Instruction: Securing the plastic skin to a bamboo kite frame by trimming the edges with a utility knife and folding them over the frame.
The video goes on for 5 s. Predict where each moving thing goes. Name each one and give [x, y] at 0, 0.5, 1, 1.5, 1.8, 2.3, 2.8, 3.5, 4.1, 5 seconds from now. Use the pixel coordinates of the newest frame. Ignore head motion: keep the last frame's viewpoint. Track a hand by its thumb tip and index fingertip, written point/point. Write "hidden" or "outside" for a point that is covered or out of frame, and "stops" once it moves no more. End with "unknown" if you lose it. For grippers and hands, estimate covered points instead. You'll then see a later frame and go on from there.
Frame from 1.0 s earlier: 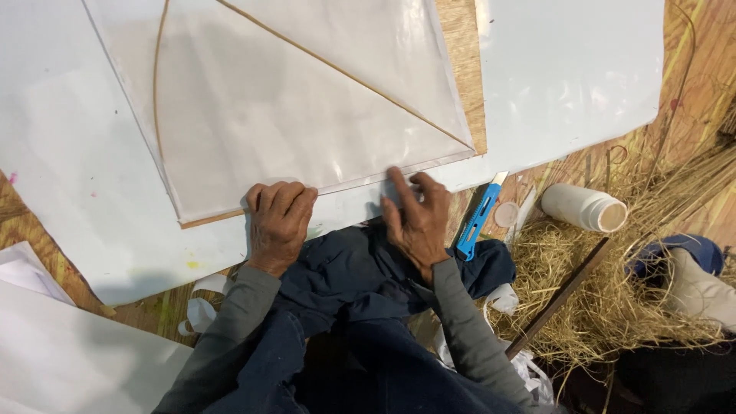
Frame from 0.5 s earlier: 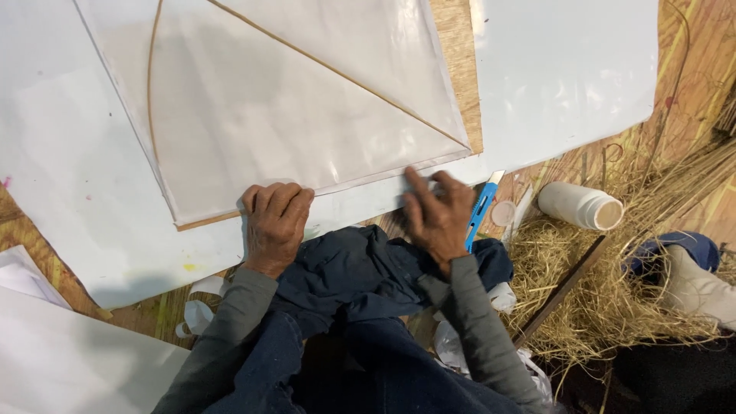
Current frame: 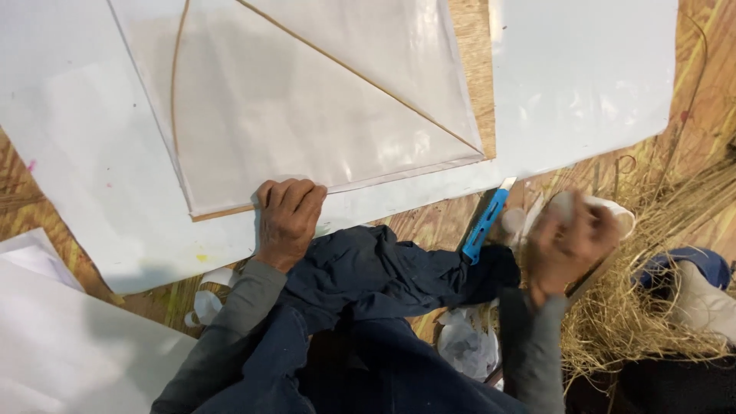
bamboo kite with translucent plastic skin: [304, 76] [304, 76] [304, 71] [304, 64] [301, 64] [292, 64] stops
left hand: [319, 196]/[322, 188] [313, 201]/[316, 188] [260, 222]/[250, 201] [240, 224]/[227, 201] [240, 222]/[231, 208] stops
right hand: [566, 198]/[580, 183] [567, 224]/[610, 218] [564, 235]/[606, 238] [385, 240]/[407, 202] [311, 231]/[322, 196] [278, 237]/[277, 198] [279, 232]/[276, 199] [317, 223]/[328, 192] [284, 233]/[291, 199] [327, 220]/[329, 188]

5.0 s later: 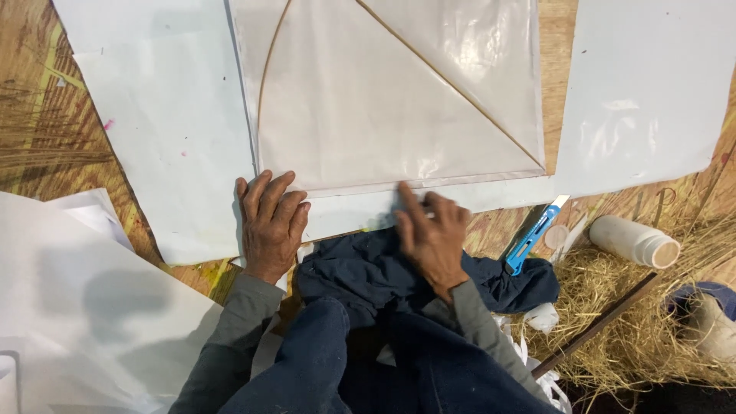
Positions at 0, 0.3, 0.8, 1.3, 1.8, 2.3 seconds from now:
right hand: [398, 212]/[401, 182] [399, 210]/[408, 183] [387, 211]/[396, 183] [366, 216]/[375, 187] [329, 230]/[335, 194] [433, 208]/[434, 178]

